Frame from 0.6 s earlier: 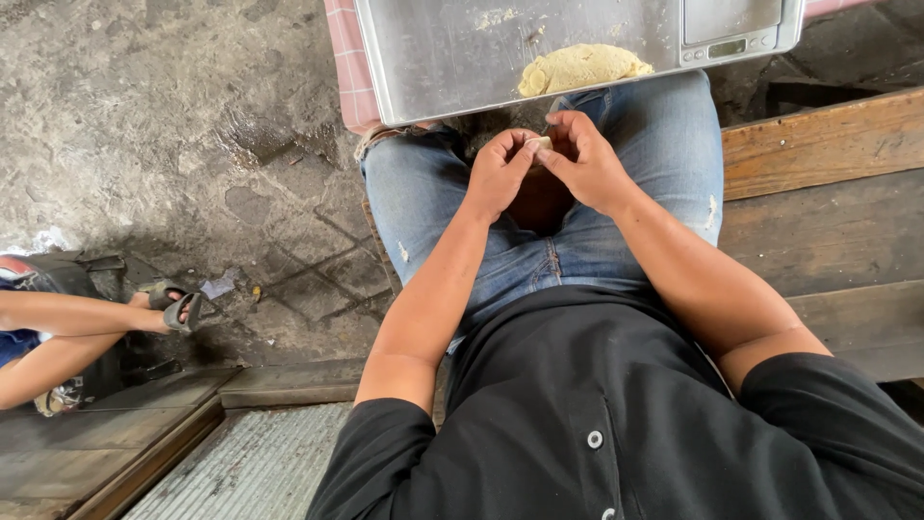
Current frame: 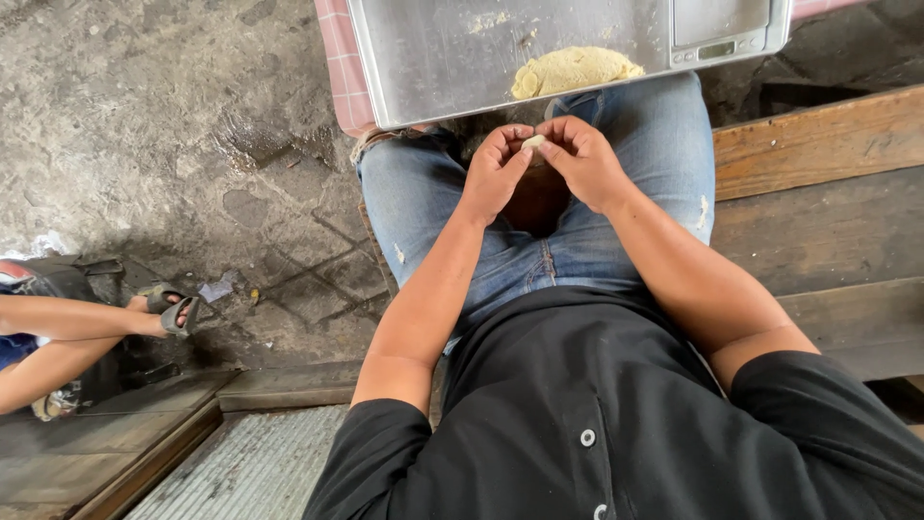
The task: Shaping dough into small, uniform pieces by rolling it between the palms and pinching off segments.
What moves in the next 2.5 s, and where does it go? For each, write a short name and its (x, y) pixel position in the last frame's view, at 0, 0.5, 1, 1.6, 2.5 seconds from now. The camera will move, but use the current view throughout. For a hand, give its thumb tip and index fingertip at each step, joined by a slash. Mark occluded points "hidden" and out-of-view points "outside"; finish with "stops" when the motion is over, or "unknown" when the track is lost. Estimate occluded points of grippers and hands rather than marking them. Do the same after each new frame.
small piece of dough: (534, 142) (534, 144) (538, 141) (538, 164) (533, 158)
left hand: (531, 150)/(533, 131) (532, 149)/(533, 138) (522, 144)/(523, 131) (537, 175)/(533, 155) (532, 159)/(529, 151)
right hand: (536, 143)/(533, 132) (539, 144)/(538, 139) (548, 140)/(544, 132) (551, 163)/(554, 143) (544, 162)/(545, 157)

